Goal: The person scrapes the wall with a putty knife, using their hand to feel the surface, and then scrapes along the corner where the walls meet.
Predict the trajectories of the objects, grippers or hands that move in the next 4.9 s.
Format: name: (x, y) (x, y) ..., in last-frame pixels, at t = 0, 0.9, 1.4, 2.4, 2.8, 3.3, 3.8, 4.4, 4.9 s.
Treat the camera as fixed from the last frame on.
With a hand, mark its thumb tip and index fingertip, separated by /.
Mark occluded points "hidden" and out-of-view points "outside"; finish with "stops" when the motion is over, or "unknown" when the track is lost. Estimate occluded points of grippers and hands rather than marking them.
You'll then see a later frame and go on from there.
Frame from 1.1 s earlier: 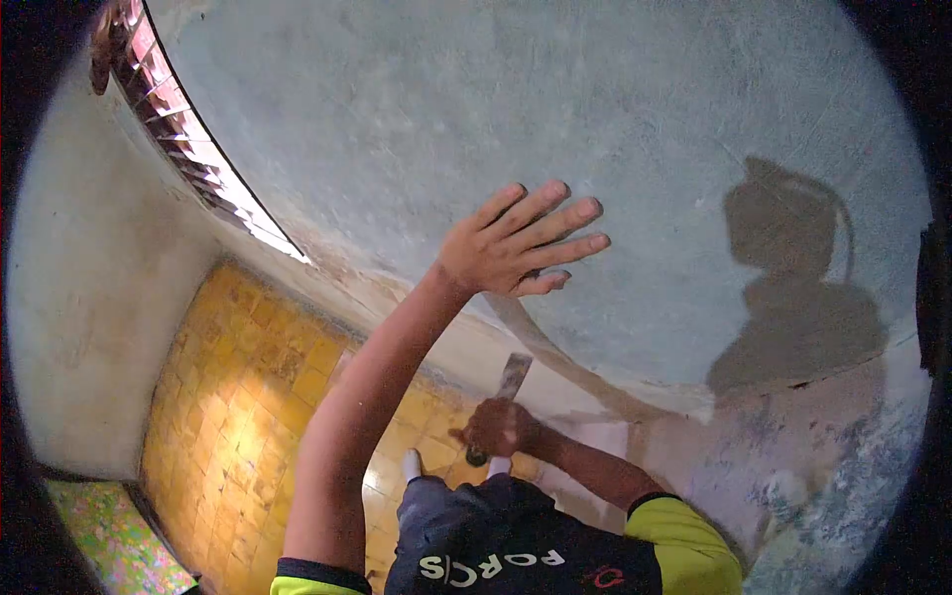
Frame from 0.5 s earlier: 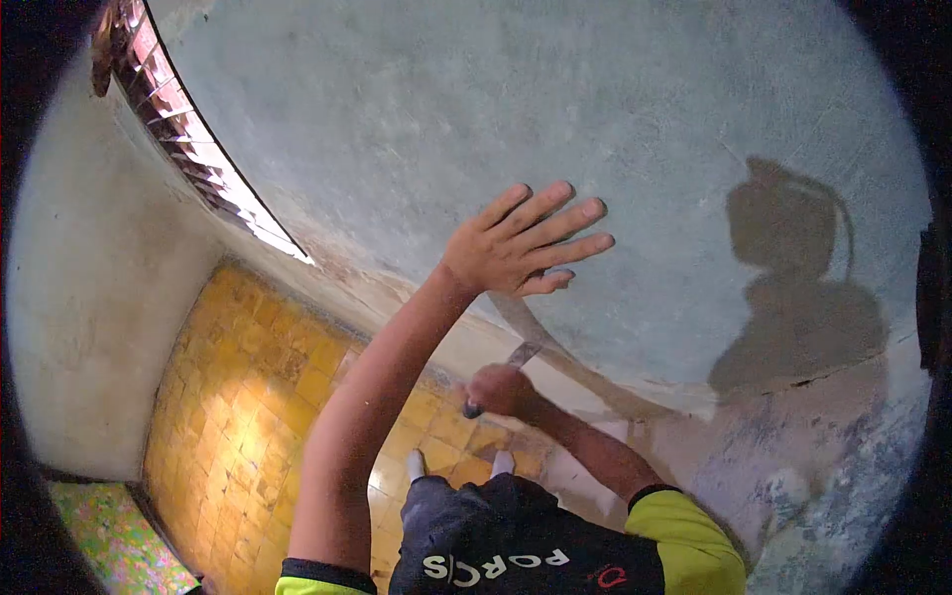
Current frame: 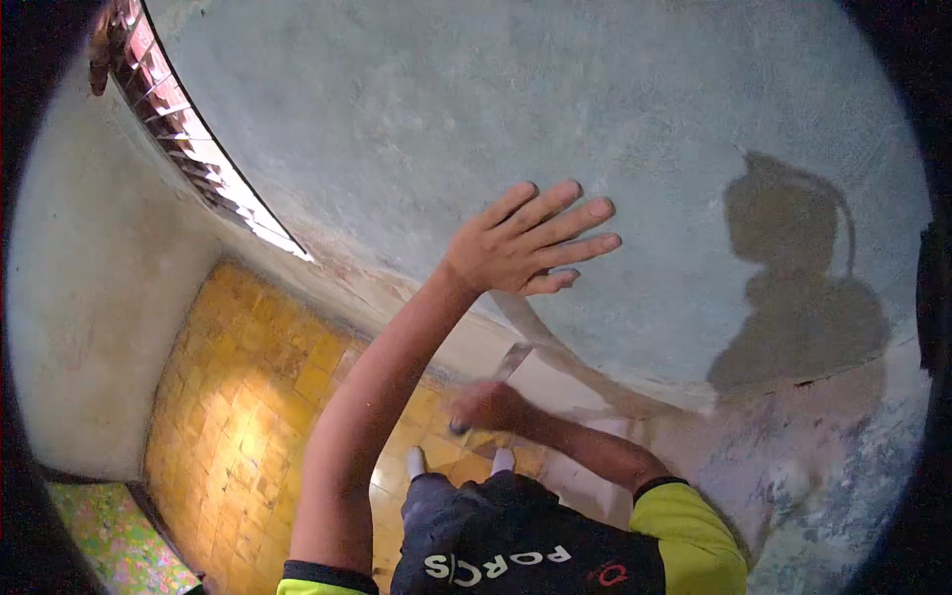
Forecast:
metal putty knife with dark handle: (500, 378) (512, 376) (530, 377) (536, 393) (544, 379) (555, 376) (522, 395) (509, 385) (481, 395)
right hand: (458, 403)/(454, 395) (469, 410)/(475, 403) (490, 397)/(494, 396) (495, 427)/(506, 430) (509, 406)/(523, 407) (520, 405)/(526, 404) (486, 439)/(496, 439) (458, 410)/(480, 413) (446, 447)/(447, 435)

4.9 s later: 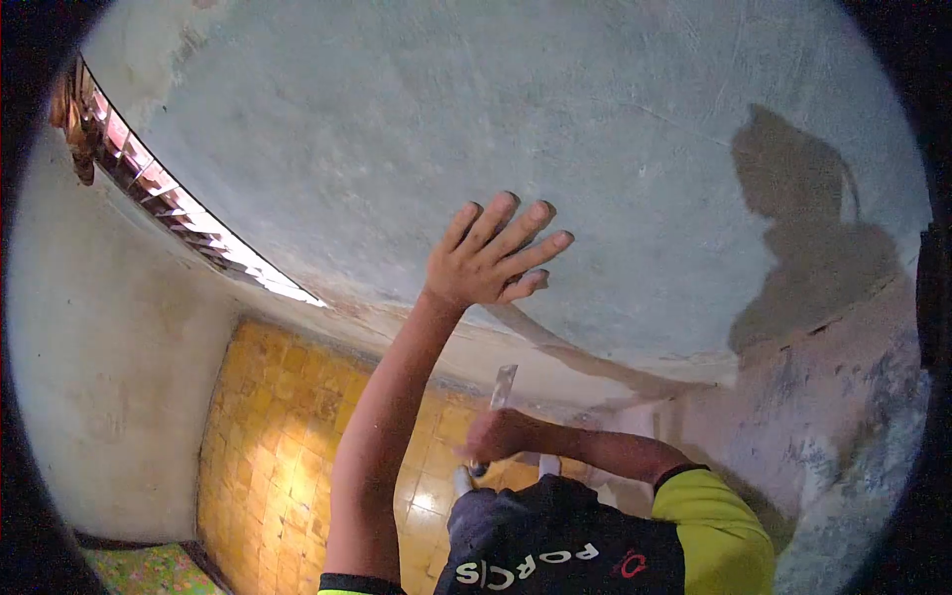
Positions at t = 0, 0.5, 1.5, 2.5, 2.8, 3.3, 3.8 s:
metal putty knife with dark handle: (497, 405) (497, 389) (524, 374) (522, 438) (556, 468) (557, 524) (532, 479)
left hand: (548, 276)/(570, 235) (550, 281)/(571, 238) (547, 279)/(567, 237) (539, 272)/(551, 228) (544, 366)/(565, 347) (422, 462)/(430, 453) (401, 428)/(406, 412)
right hand: (471, 459)/(470, 448) (464, 432)/(463, 426) (481, 403)/(496, 400) (512, 444)/(517, 431) (545, 475)/(552, 463) (554, 526)/(562, 528) (526, 496)/(544, 489)

